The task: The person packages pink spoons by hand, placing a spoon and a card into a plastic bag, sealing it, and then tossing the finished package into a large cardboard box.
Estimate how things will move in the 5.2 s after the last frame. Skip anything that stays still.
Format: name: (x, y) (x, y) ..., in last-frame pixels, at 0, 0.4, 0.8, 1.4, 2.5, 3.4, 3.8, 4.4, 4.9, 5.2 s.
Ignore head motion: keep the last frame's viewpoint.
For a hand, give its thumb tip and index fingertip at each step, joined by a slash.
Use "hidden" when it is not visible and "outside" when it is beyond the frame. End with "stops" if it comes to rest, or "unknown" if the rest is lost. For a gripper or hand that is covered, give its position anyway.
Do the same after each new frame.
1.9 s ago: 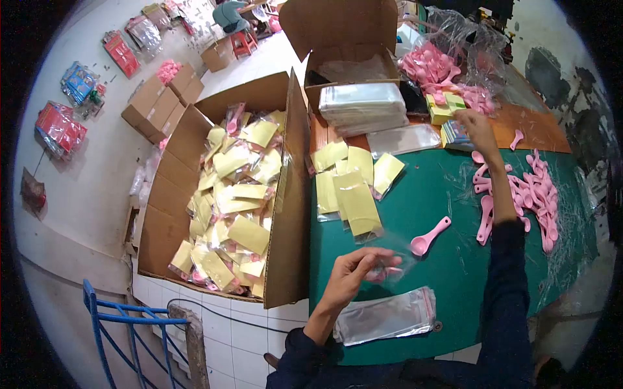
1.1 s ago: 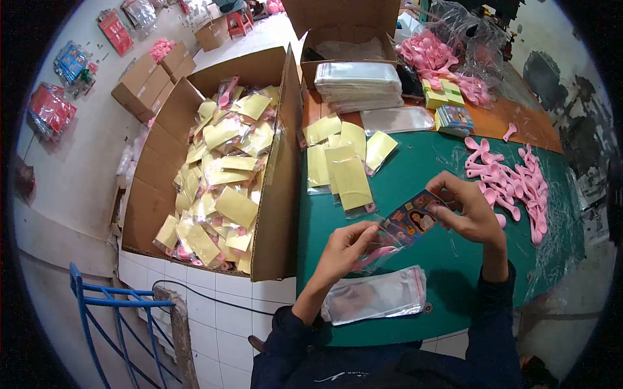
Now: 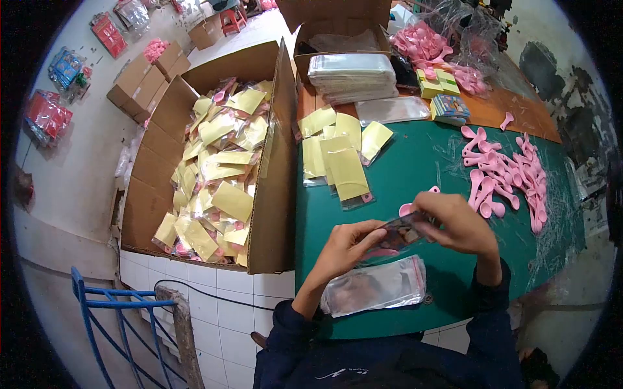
clear plastic bag: (389, 239) (388, 242) (389, 230) (375, 231) (377, 245) (383, 265) (383, 268) (377, 234) (374, 156) (374, 156)
pink plastic spoon: (380, 254) (384, 252) (388, 235) (382, 251) (384, 266) (397, 287) (397, 291) (395, 261) hidden hidden
printed card with yellow back: (401, 231) (390, 234) (387, 225) (375, 221) (378, 236) (383, 261) (383, 263) (375, 230) (373, 152) (373, 152)
pink plastic spoon: (413, 204) (413, 204) (413, 204) (413, 204) (413, 204) (413, 204) (413, 204) (413, 204) (421, 202) (429, 256)
left hand: (382, 232)/(386, 223) (376, 249)/(372, 206) (364, 241)/(361, 207) (361, 264)/(354, 236) (363, 277)/(374, 271) (370, 302)/(368, 297) (371, 297)/(366, 291) (364, 266)/(362, 240) (398, 269)/(396, 257) (395, 265)/(390, 258)
right hand: (421, 227)/(417, 212) (409, 230)/(410, 224) (417, 225)/(424, 223) (391, 271)/(386, 247) (494, 176)/(502, 162) (402, 294)/(407, 287) (404, 283)/(407, 280) (428, 233)/(423, 215) (441, 209)/(439, 202) (447, 245)/(437, 245)

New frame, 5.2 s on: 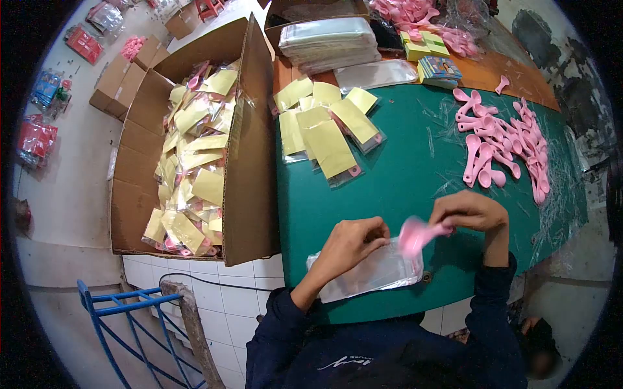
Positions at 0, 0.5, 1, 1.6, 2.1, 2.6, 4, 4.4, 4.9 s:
pink plastic spoon: (423, 234) (397, 195) (383, 234) (358, 225) (349, 222) (359, 226) (379, 212) (382, 204) (353, 270)
clear plastic bag: (375, 261) (376, 224) (378, 239) (373, 201) (363, 195) (370, 218) (381, 200) (385, 189) (342, 250)
printed card with yellow back: hidden hidden hidden (440, 63) (434, 60) (405, 187) (379, 194) (372, 185) (337, 238)
left hand: (387, 244)/(381, 237) (365, 217)/(360, 206) (383, 220)/(387, 199) (347, 194)/(369, 192) (342, 186)/(361, 183) (359, 198)/(371, 198) (351, 218)/(349, 187) (349, 209)/(348, 197) (335, 280)/(316, 244)
right hand: (443, 221)/(432, 221) (432, 182)/(427, 183) (407, 210)/(404, 204) (437, 89)/(429, 89) (442, 60)/(444, 49) (434, 176)/(424, 160) (406, 192)/(415, 186) (400, 182)/(405, 178) (372, 282)/(363, 263)

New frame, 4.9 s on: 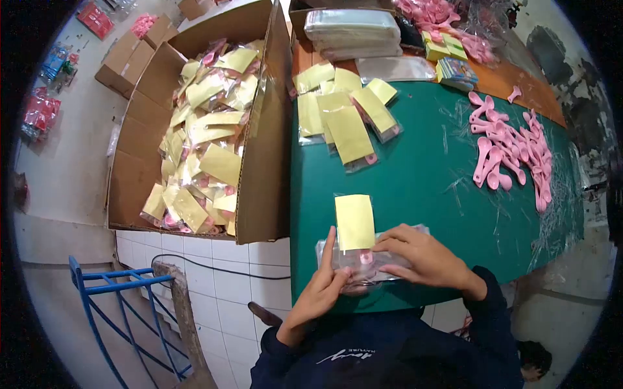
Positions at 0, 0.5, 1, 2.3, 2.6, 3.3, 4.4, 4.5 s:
pink plastic spoon: (366, 257) (384, 266) (380, 253) (372, 249) (377, 252) (378, 250) (387, 257) (386, 256)
clear plastic bag: (357, 235) (376, 246) (380, 229) (371, 230) (371, 231) (373, 229) stops
printed card with yellow back: (355, 222) (375, 231) (379, 216) (370, 218) (370, 221) (373, 219) (376, 224) (375, 224)
left hand: (347, 267)/(329, 228) (363, 280)/(353, 234) (372, 286)/(347, 240) (345, 282)/(338, 248) (359, 272)/(348, 232) (361, 268)/(377, 256) (370, 270)/(366, 264) (370, 267)/(364, 262)
right hand: (386, 270)/(378, 249) (392, 237)/(394, 209) (393, 228)/(401, 201) (361, 291)/(364, 279) (366, 295)/(369, 288) (513, 148)/(519, 138) (402, 257)/(405, 254) (401, 253)/(403, 253)

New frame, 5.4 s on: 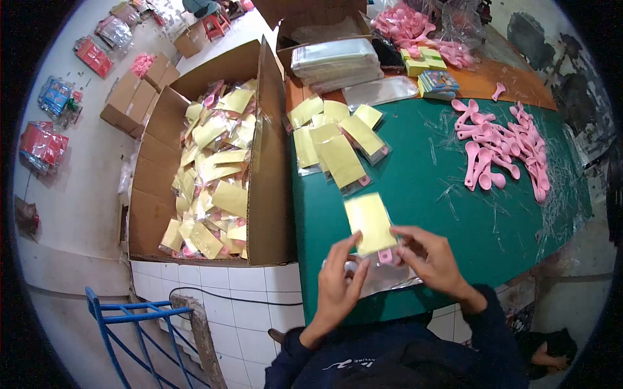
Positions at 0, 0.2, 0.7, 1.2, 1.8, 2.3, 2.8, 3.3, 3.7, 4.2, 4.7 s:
pink plastic spoon: (385, 256) (361, 165) (349, 139) stops
clear plastic bag: (371, 228) (344, 140) (339, 122) stops
printed card with yellow back: (370, 223) (342, 135) (338, 118) stops
pink plastic spoon: hidden hidden hidden (475, 120) (411, 217) (393, 179) (382, 192) (353, 181) (350, 185) (345, 190) (343, 200)
clear plastic bag: hidden hidden (384, 268) (387, 245) (382, 229) (372, 217) (367, 218) (353, 184) (367, 174) (358, 177) (351, 191)
printed card with yellow back: hidden hidden hidden hidden hidden hidden hidden hidden (437, 80) (430, 75) (415, 115)
left hand: (366, 262)/(357, 234) (345, 176)/(330, 150) (398, 260)/(393, 238) (390, 230)/(386, 223) (373, 209)/(371, 200) (367, 206)/(364, 195) (369, 205)/(366, 186) (353, 144)/(377, 152) (344, 158)/(370, 164) (342, 142)/(364, 148) (354, 150)/(375, 160)
right hand: (402, 251)/(396, 229) (386, 183)/(381, 156) (472, 130)/(465, 122) (471, 115)/(472, 110) (417, 198)/(412, 187) (418, 155)/(420, 146) (401, 172)/(401, 159) (390, 139)/(381, 130) (451, 75)/(455, 80) (443, 72)/(443, 66) (443, 117)/(440, 104)

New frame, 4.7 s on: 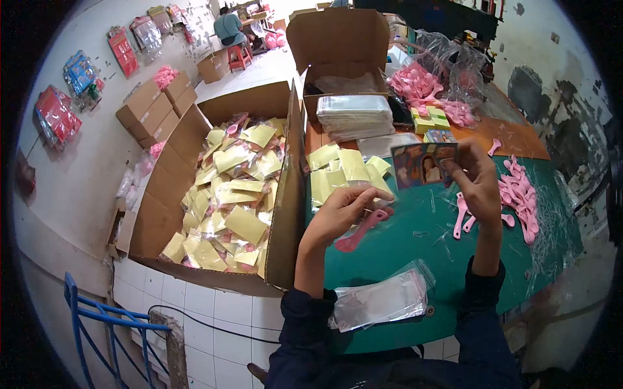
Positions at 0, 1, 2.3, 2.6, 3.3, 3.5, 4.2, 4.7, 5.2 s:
pink plastic spoon: (360, 230) (386, 233) hidden hidden (389, 269) (390, 264) (398, 267) stops
clear plastic bag: (368, 224) (389, 221) (375, 256) (375, 256) (376, 255) stops
printed card with yellow back: (424, 164) (389, 216) (375, 247) (375, 247) (376, 247) (375, 244) (378, 249) stops
left hand: (375, 189)/(389, 199) (372, 234)/(375, 195) (367, 286)/(365, 258) (369, 282)/(366, 252) (370, 274)/(381, 266) (369, 270)/(383, 266) (380, 282)/(375, 277) (377, 277)/(363, 264) (377, 280)/(372, 255)
right hand: (446, 166)/(444, 156) (407, 212)/(416, 209) (381, 301)/(382, 290) (379, 304)/(380, 294) (489, 194)/(493, 182) (420, 261)/(423, 230) (401, 269)/(404, 265) (398, 260)/(403, 257) (400, 260)/(396, 248)

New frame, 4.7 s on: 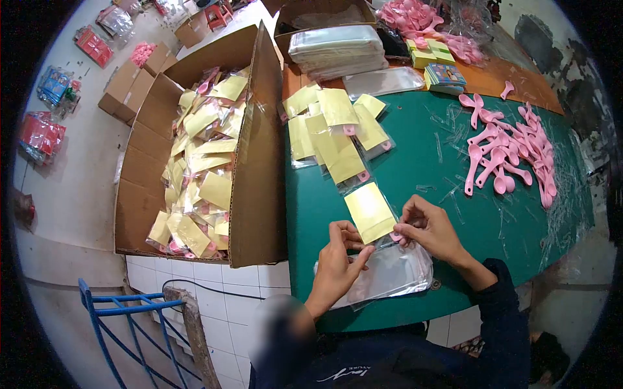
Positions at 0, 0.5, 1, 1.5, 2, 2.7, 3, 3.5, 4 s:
clear plastic bag: (372, 217) (375, 217) (364, 113) hidden hidden hidden hidden hidden hidden
printed card with yellow back: (370, 212) (373, 213) (362, 109) hidden hidden hidden hidden hidden hidden
large bunch of yellow spoon packages: (335, 139) (335, 139) (336, 138) (333, 131) (358, 135) (172, 165) (191, 177) stops
small bunch of yellow spoon packages: (301, 99) (301, 99) (301, 99) (301, 99) (301, 99) (301, 99) (304, 113) (281, 54) (171, 242)
left hand: (372, 247)/(353, 230) (371, 251)/(364, 221) (312, 127)/(290, 120) (318, 138)/(301, 124) (339, 140)/(332, 131) (315, 141)/(311, 132) (300, 150)/(297, 140) (299, 151)/(292, 136) (302, 144)/(299, 136)
right hand: (397, 226)/(403, 222) (399, 226)/(395, 209) (354, 122)/(377, 100) (343, 120)/(353, 111) (358, 130)/(357, 129) (194, 65)/(214, 59) (318, 114)/(292, 98) (269, 61)/(259, 40) (456, 88)/(457, 86)

